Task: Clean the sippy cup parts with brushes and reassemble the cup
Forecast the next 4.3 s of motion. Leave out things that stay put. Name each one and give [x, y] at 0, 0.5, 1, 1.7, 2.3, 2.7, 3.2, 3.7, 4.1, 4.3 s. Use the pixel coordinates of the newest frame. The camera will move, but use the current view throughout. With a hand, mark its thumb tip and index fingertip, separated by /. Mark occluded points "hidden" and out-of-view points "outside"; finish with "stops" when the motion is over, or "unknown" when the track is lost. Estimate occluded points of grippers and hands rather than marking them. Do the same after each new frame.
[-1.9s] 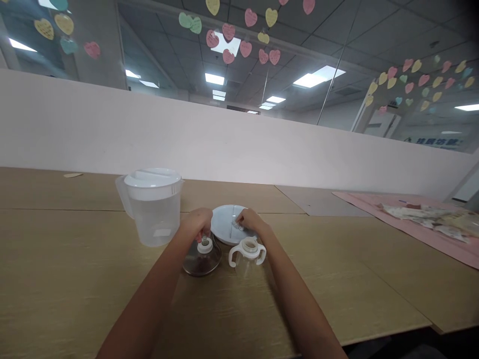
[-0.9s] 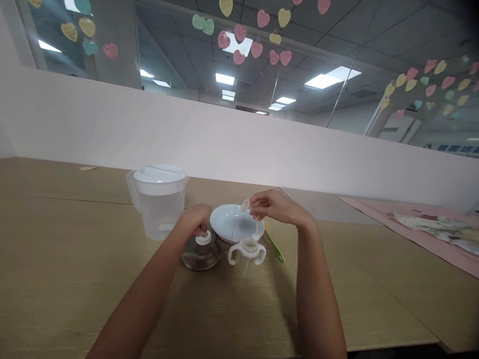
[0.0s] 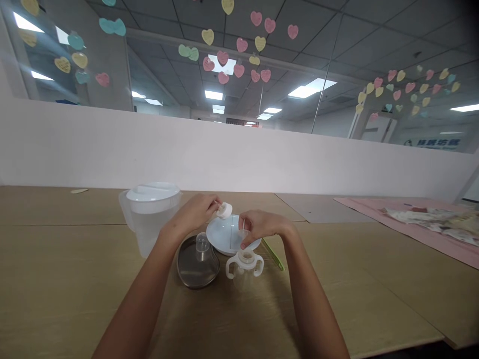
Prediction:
white screw ring: [225, 210] [235, 214] [241, 204] [258, 217] [248, 252] [246, 252] [242, 253] stops
clear silicone nipple: [242, 229] [241, 216] [241, 201] hidden hidden [247, 243] [242, 245] stops
left hand: [220, 204]/[222, 209] [229, 208]/[234, 212] [231, 198]/[234, 203] [242, 214]/[242, 198] [243, 275]/[239, 249] [240, 273]/[236, 249] [240, 276]/[233, 247] [238, 273]/[234, 247] stops
right hand: [244, 250]/[242, 231] [226, 226]/[228, 202] [231, 212]/[224, 192] [250, 214]/[248, 215] [245, 249]/[244, 244] [240, 254]/[241, 241] [247, 258]/[247, 245] [243, 269]/[240, 258] [241, 268]/[243, 251] [247, 254]/[245, 240]

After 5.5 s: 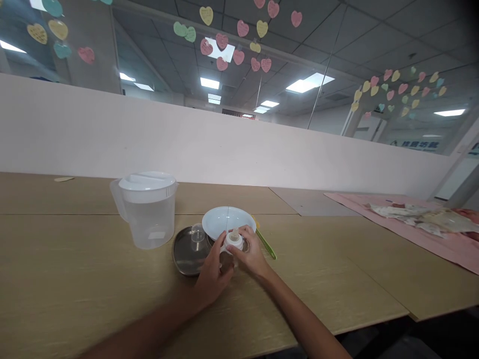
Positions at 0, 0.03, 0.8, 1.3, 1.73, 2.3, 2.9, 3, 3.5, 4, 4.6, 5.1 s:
clear sippy cup with white handles: [231, 258] [231, 258] [230, 257] [232, 257] [235, 254] [235, 251] [234, 254] [233, 255] [234, 256] [240, 259] stops
clear dome cap: [197, 233] [197, 233] [197, 233] [197, 233] [197, 233] [197, 233] [197, 234] [196, 234] [221, 222] [237, 235] stops
left hand: [229, 264]/[225, 234] [229, 264]/[225, 234] [229, 264]/[225, 235] [227, 263]/[226, 236] [226, 255]/[227, 233] [231, 255]/[229, 233] [199, 231]/[199, 221] [198, 235]/[198, 226] [224, 227]/[215, 213] [243, 246]/[242, 227] [241, 247]/[237, 225] [239, 247]/[234, 227]
right hand: [229, 246]/[229, 234] [228, 246]/[230, 235] [233, 247]/[235, 235] [231, 247]/[236, 235] [237, 244]/[235, 229] [238, 247]/[238, 231] [236, 249]/[238, 233] [236, 249]/[238, 233] [234, 249]/[243, 225] [235, 251]/[246, 224] [236, 250]/[245, 224] [235, 249]/[242, 225]

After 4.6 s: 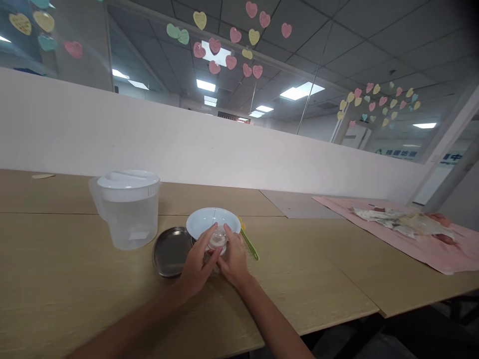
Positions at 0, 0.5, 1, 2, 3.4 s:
clear sippy cup with white handles: [216, 259] [215, 261] [216, 262] [216, 259] [222, 251]
right hand: [215, 252]/[225, 225] [215, 250]/[222, 226] [213, 249]/[223, 226] [230, 240]/[222, 227] [245, 226]/[241, 221]

